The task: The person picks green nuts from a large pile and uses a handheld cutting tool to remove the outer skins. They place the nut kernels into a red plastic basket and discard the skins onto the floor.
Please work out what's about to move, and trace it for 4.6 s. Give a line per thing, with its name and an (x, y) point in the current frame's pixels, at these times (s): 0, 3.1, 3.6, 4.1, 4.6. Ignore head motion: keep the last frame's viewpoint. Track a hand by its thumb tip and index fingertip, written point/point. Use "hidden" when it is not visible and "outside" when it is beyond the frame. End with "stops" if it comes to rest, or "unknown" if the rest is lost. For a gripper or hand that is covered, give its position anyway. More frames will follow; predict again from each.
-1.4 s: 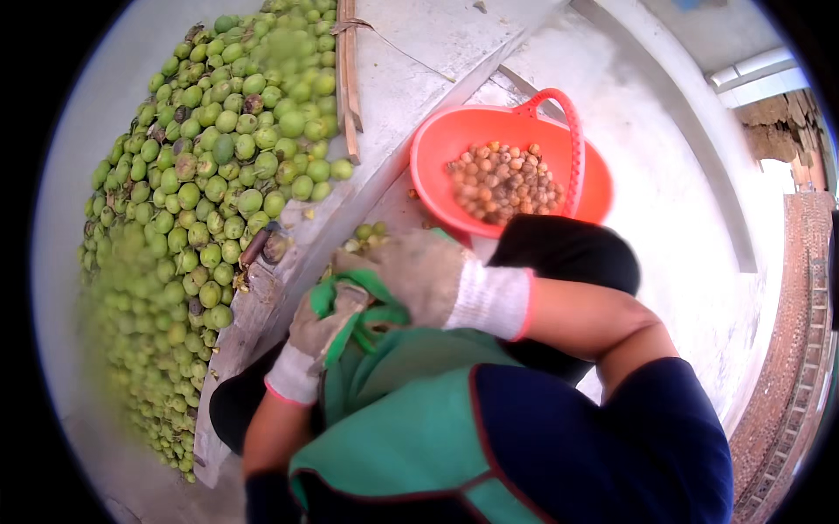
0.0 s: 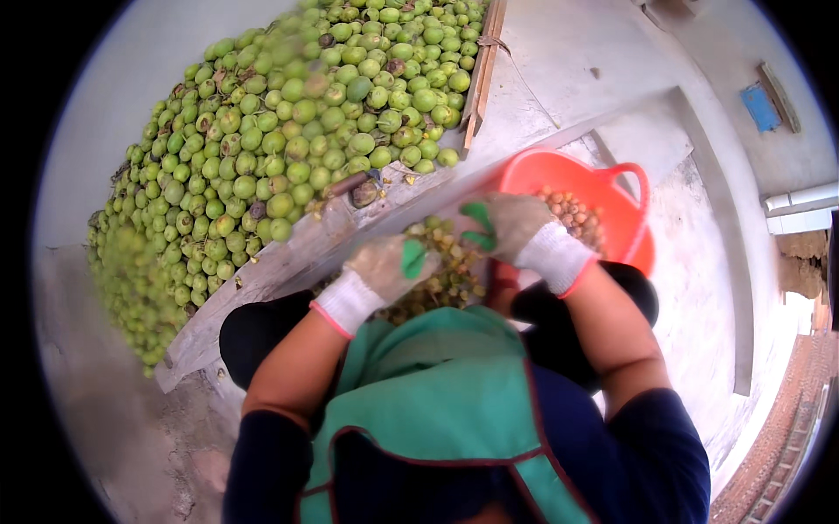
left hand: (424, 262)/(420, 251) outside outside outside outside
right hand: (469, 238)/(472, 208) (428, 10)/(420, 5) outside outside (426, 1)/outside

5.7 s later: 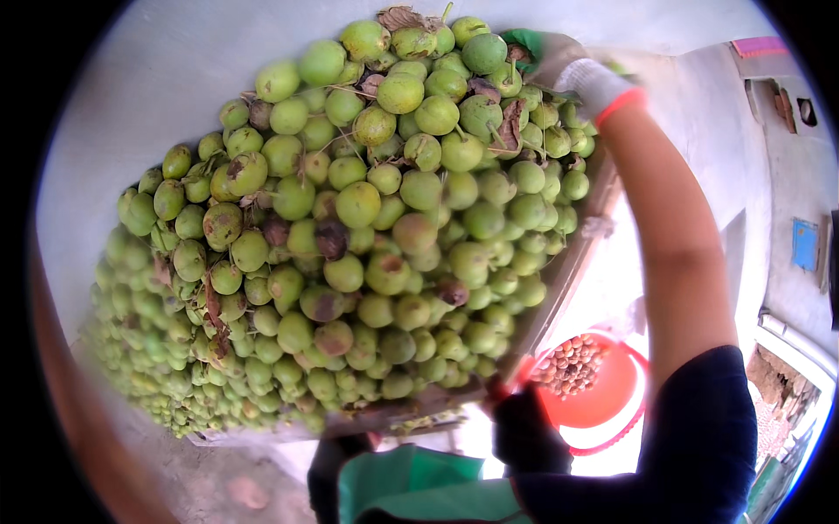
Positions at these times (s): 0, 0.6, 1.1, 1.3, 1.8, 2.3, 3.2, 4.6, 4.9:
yellow-green nut with split husk: (516, 55) hidden hidden hidden hidden hidden hidden (405, 523) (428, 523)
left hand: (276, 114)/outside (251, 85)/outside unknown
right hand: (527, 74)/(522, 43) (373, 88)/(393, 78) (399, 82)/(413, 66) (386, 76)/(408, 59) (390, 83)/(406, 41) (400, 164)/(399, 125) (567, 394)/(573, 373) outside/(394, 519) outside

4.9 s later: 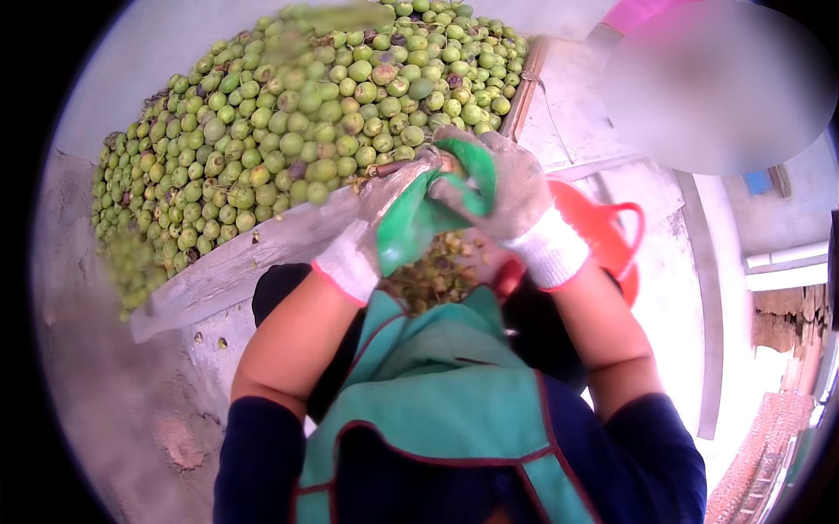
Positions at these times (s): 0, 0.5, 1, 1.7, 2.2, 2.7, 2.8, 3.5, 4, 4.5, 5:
small knife with brown handle: (391, 168) (391, 168) (391, 168) (391, 168) (391, 168) (391, 168) (391, 168) (391, 168) (391, 168) (380, 175) (423, 198)
yellow-green nut with split husk: (447, 164) (439, 194) (434, 218) hidden hidden hidden hidden (412, 174) (347, 163) (289, 174) (347, 187)
left hand: (416, 158)/(449, 165) (426, 185)/(442, 182) (421, 187)/(446, 198) (421, 172)/(451, 188) (431, 174)/(445, 173) (425, 169)/(446, 160) (418, 167)/(442, 162) (386, 147)/(435, 155) (321, 141)/(360, 144) (263, 158)/(301, 146) (339, 164)/(350, 171)
right hand: (436, 190)/(446, 140) (438, 206)/(436, 176) (442, 201)/(439, 187) (433, 198)/(435, 181) (443, 188)/(434, 171) (432, 173)/(433, 167) (426, 174)/(429, 173) (442, 174)/(444, 142) (471, 157)/(481, 153) (372, 185)/(396, 180) (415, 181)/(433, 177)

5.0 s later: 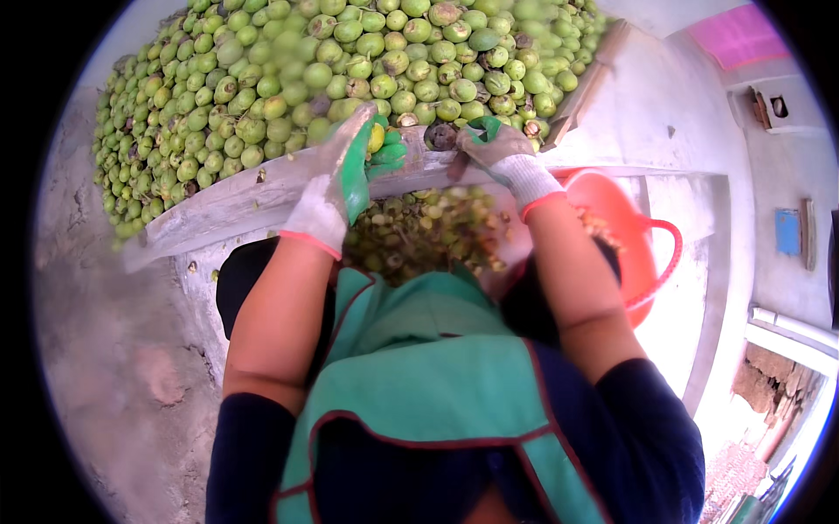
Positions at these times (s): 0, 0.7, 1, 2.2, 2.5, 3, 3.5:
small knife with brown handle: (460, 161) (497, 136) (485, 151) (465, 171) (457, 167) (470, 166) hidden
yellow-green nut with split husk: (375, 136) (417, 132) (444, 141) (436, 157) (427, 157) (429, 134) hidden
left hand: (370, 108)/(382, 117) (407, 97)/(438, 113) (445, 113)/(443, 118) (445, 121)/(447, 142) (426, 114)/(435, 133) (421, 96)/(455, 112) (435, 116)/(446, 124)
right hand: (456, 140)/(475, 138) (498, 166)/(493, 130) (492, 170)/(486, 141) (463, 189)/(469, 167) (451, 183)/(457, 178) (474, 184)/(470, 176) (483, 151)/(461, 171)

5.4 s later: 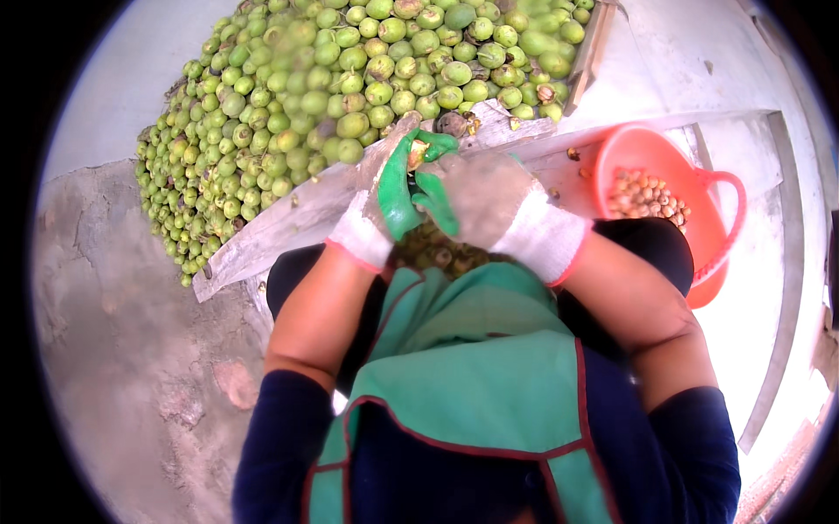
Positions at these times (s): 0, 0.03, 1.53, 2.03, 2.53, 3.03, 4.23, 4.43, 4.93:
small knife with brown handle: hidden hidden (451, 136) (450, 147) (450, 138) (437, 133) (467, 118) hidden hidden
yellow-green nut with split husk: (417, 153) (413, 150) (416, 138) (417, 144) (419, 149) (419, 131) (420, 162) (436, 165) hidden
left hand: (407, 123)/(447, 139) (403, 121)/(445, 135) (400, 106)/(450, 117) (430, 136)/(434, 124) (415, 128)/(433, 126) (406, 107)/(444, 106) (439, 153)/(441, 124) (440, 139)/(444, 142) (583, 127)/(579, 101)
right hand: (426, 203)/(439, 181) (426, 202)/(435, 177) (449, 150)/(458, 156) (450, 164)/(464, 170) (461, 151)/(469, 155) (452, 131)/(447, 151) (477, 136)/(493, 135) (548, 153)/(567, 155) (640, 183)/(648, 182)

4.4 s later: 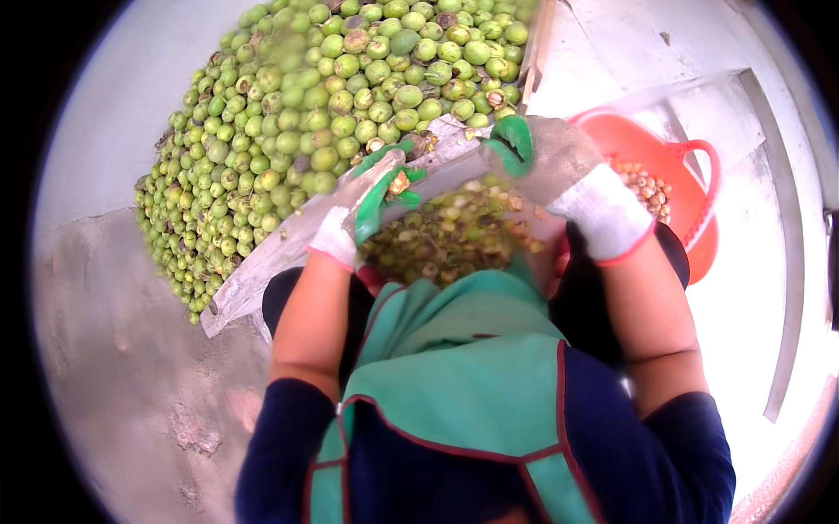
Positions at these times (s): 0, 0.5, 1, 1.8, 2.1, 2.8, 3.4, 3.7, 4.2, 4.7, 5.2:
small knife with brown handle: hidden hidden hidden (407, 101) (380, 89) (416, 150) (396, 135) (432, 113) (418, 136) (564, 111) (527, 105)
green nut with brown patch: hidden hidden hidden (377, 151) (349, 147) (382, 142) (388, 145) (389, 145) hidden hidden hidden
green nut with stem: hidden hidden hidden hidden (378, 111) (408, 74) stops
left hand: (396, 159)/(405, 161) (536, 121)/(529, 97) (497, 99)/(478, 83) (351, 139)/(364, 142) (316, 137)/(355, 124) (378, 133)/(382, 121) (369, 134)/(382, 129) (370, 124)/(387, 146) (399, 147)/(418, 135) (466, 198)/(456, 182) (414, 158)/(394, 131)
right hand: (488, 153)/(512, 151) (585, 163)/(598, 160) (559, 137)/(568, 118) (382, 113)/(399, 85) (389, 93)/(382, 91) (401, 171)/(404, 139) (406, 152)/(411, 144) (417, 135)/(430, 115) (415, 160)/(416, 112) (541, 123)/(551, 100) (511, 118)/(523, 92)

